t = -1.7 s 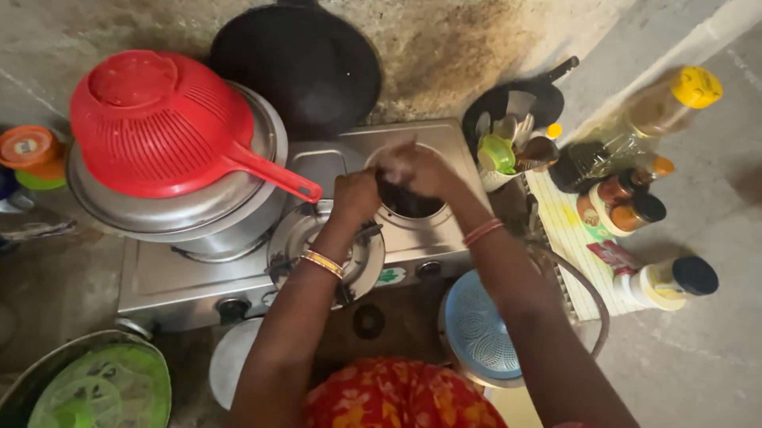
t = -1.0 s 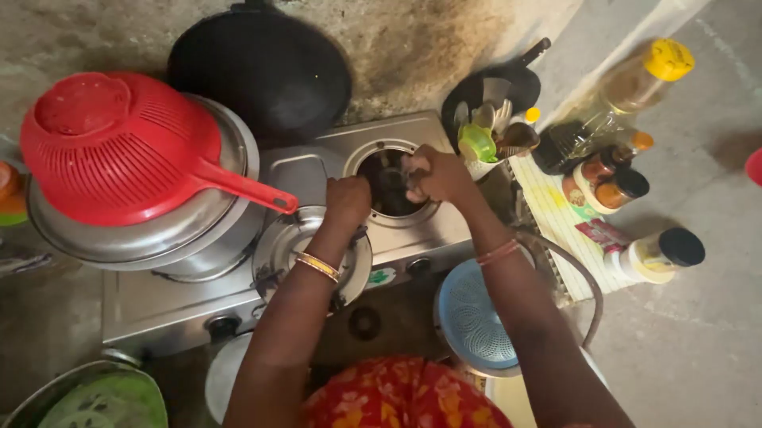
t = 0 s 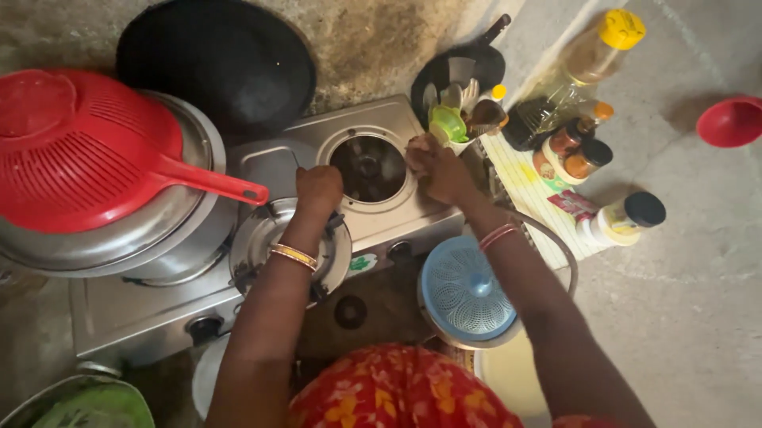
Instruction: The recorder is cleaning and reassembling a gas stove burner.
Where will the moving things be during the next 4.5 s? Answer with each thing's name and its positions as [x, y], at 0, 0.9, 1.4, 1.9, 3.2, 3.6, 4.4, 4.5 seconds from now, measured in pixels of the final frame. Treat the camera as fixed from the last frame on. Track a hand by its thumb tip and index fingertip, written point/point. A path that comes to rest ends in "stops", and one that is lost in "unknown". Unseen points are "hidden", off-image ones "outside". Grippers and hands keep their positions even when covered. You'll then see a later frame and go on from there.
pinkish cleaning rag: [420, 156] [410, 175] [387, 214] [353, 143] [384, 184] [332, 151] [345, 223] [340, 228]
steel burner drip ring with black prongs: [290, 252] [290, 252] [290, 252] [290, 252] [290, 252] [297, 252] [298, 329] [279, 346]
left hand: [332, 182]/[333, 184] [331, 183]/[334, 185] [333, 187]/[335, 183] [333, 182]/[335, 177] [336, 187]/[332, 180] [362, 241]/[339, 204] [325, 399]/[335, 352] [323, 417]/[323, 367]
right hand: [422, 177]/[410, 155] [412, 187]/[399, 179] [393, 219]/[385, 212] [351, 151]/[345, 137] [374, 176]/[374, 173] [336, 159]/[321, 131] [361, 231]/[339, 246] [357, 239]/[339, 247]

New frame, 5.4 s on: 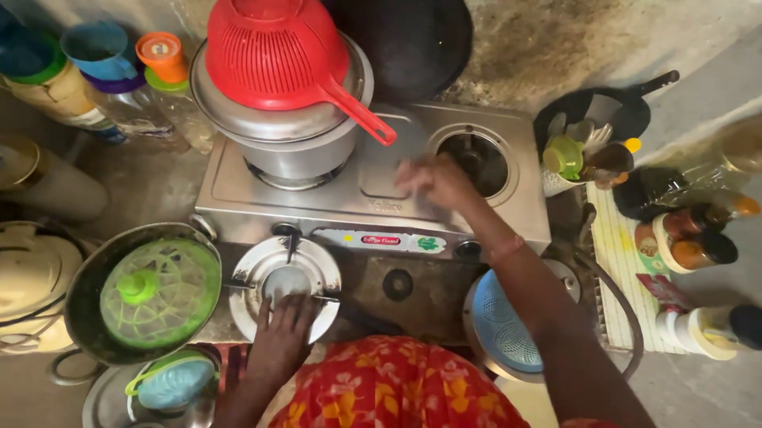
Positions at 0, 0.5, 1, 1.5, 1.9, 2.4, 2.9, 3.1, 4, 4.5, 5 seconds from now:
pinkish cleaning rag: [412, 177] [404, 165] [406, 223] [435, 205] [432, 190] [433, 201] [430, 157] [437, 138] [541, 129] [459, 133] [402, 151]
left hand: [310, 342]/[310, 296] [317, 344]/[320, 303] [406, 244]/[396, 194] [417, 183]/[417, 174] [418, 195]/[428, 183] [419, 218]/[425, 190] [440, 158]/[430, 136] [441, 140]/[446, 133] [544, 147]/[546, 139] [469, 118]/[462, 111] [399, 126]/[386, 122]
right hand: [419, 191]/[402, 186] [402, 174]/[393, 176] [418, 211]/[407, 198] [464, 195]/[453, 179] [435, 188]/[434, 189] [449, 219]/[427, 197] [434, 155]/[435, 137] [496, 184]/[525, 164] [501, 209]/[529, 187] [501, 207]/[528, 187] [495, 206]/[513, 193]

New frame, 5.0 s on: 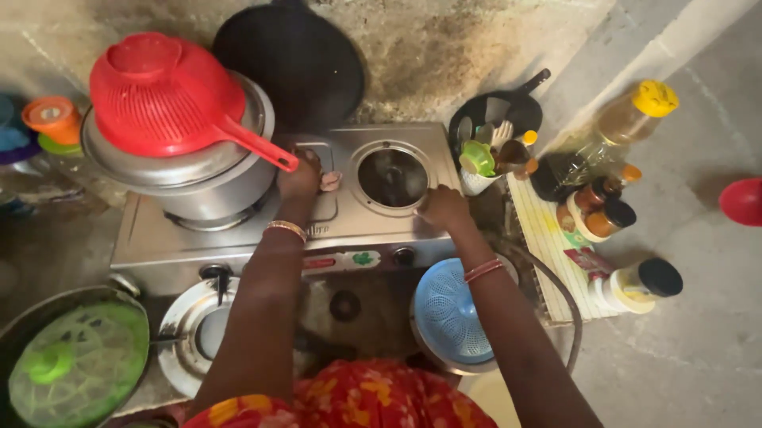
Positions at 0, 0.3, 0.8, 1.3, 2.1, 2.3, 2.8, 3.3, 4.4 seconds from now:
pinkish cleaning rag: [321, 177] [323, 200] [323, 206] [382, 151] [419, 173] [421, 172] [360, 207] [383, 147] [364, 167]
left hand: [312, 153]/[300, 152] [322, 190]/[307, 181] [327, 201]/[304, 171] [352, 213]/[336, 181] [355, 214]/[341, 189] [355, 213]/[341, 186] [352, 209]/[345, 182] [378, 162]/[391, 137] [361, 173]/[367, 162]
right hand: [415, 212]/[430, 197] [349, 187]/[344, 175] [318, 222]/[306, 203] [388, 130]/[393, 126] [418, 176]/[408, 153] [423, 174]/[411, 171] [361, 193]/[363, 194] [401, 196]/[403, 187] [410, 195]/[409, 194]

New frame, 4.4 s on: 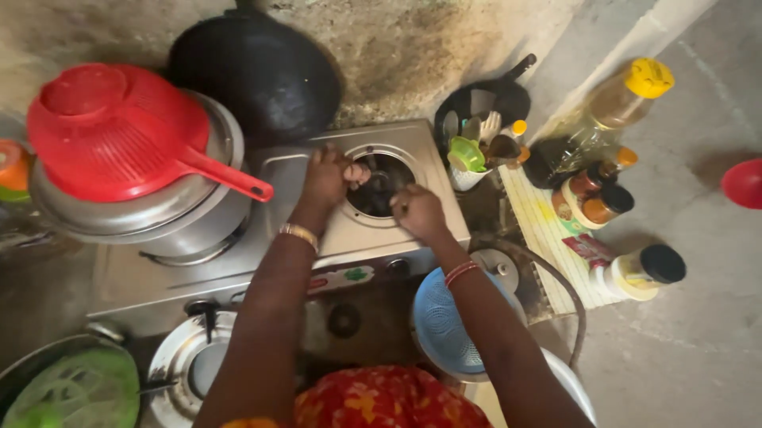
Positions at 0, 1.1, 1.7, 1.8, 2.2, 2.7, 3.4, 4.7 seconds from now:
pinkish cleaning rag: [351, 172] [346, 186] [355, 188] [367, 200] [408, 196] [402, 160] [402, 206] [391, 216]
left hand: [348, 178]/[354, 166] [341, 195]/[345, 185] [356, 194]/[366, 187] [362, 205]/[372, 196] [421, 229]/[409, 189] [370, 204]/[370, 182] [356, 201]/[360, 181] [350, 200]/[354, 187]
right hand: [403, 200]/[402, 199] [442, 189]/[437, 186] [440, 189]/[437, 186] [441, 190]/[437, 183] [405, 191]/[408, 170] [411, 171]/[394, 161] [391, 207]/[394, 199] [392, 227]/[383, 223]

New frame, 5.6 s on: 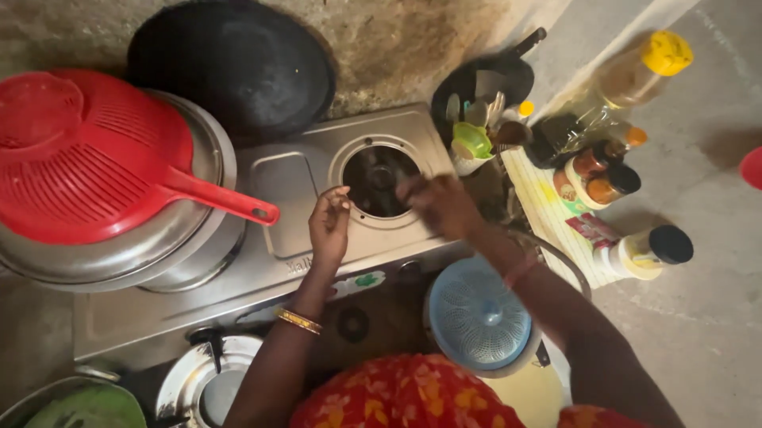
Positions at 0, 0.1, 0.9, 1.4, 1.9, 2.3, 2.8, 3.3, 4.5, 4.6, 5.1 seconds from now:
pinkish cleaning rag: [413, 193] [421, 171] [427, 206] [341, 213] [278, 200] [264, 230] [409, 206] [327, 366] [397, 285] [396, 275] [396, 242]
steel burner drip ring with black prongs: [223, 394] [223, 394] [223, 394] [223, 394] [223, 394] [223, 394] [223, 394] [245, 410] [375, 212] [371, 212] [337, 210]
left hand: [347, 203]/[347, 189] [347, 202]/[346, 189] [330, 217]/[331, 219] [311, 287]/[310, 267] [256, 257]/[260, 250] [246, 260]/[250, 252] [196, 388]/[193, 376] [222, 403]/[182, 399] [304, 253]/[336, 224] [310, 258]/[337, 230] [287, 263]/[311, 234]
right hand: [423, 210]/[413, 204] [432, 196]/[418, 186] [421, 227]/[416, 215] [343, 228]/[330, 223] [278, 191]/[256, 171] [267, 250]/[250, 234] [404, 220]/[396, 218] [293, 357]/[285, 334] [400, 296]/[399, 273] [409, 291]/[407, 270] [401, 265]/[397, 252]

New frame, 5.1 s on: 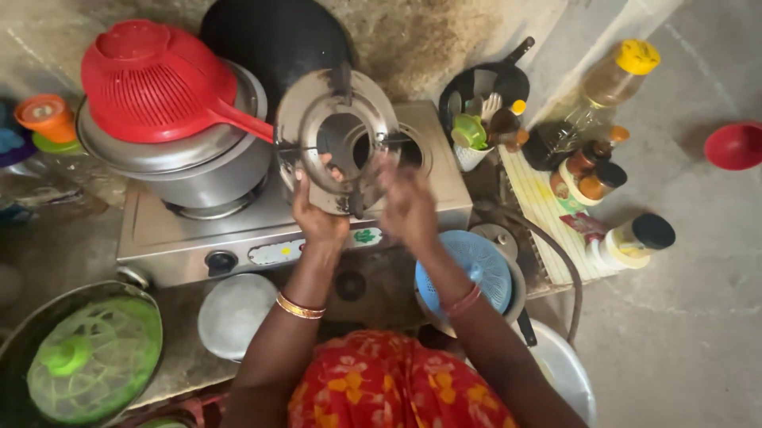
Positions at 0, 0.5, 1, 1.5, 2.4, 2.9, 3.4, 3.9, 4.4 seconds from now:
pinkish cleaning rag: [383, 172] [379, 215] [418, 207] [392, 204] [372, 184] [369, 195] [370, 182] [304, 192] [312, 160]
steel burner drip ring with black prongs: [337, 141] [339, 176] [350, 204] [333, 190] [335, 193] [331, 188] [329, 184] [332, 189] [350, 185]
left hand: [294, 175]/[315, 158] [294, 204]/[309, 187] [305, 190]/[323, 186] [337, 212]/[332, 183] [346, 240]/[356, 222] [302, 192]/[301, 185] [304, 193]/[304, 186] [284, 173]/[290, 162] [304, 154]/[309, 125]
right hand: [386, 193]/[383, 180] [386, 223]/[382, 202] [414, 198]/[409, 181] [383, 190]/[381, 173] [373, 178]/[361, 174] [385, 203]/[367, 198] [370, 179]/[362, 171] [341, 183]/[338, 170] [370, 201]/[364, 198]

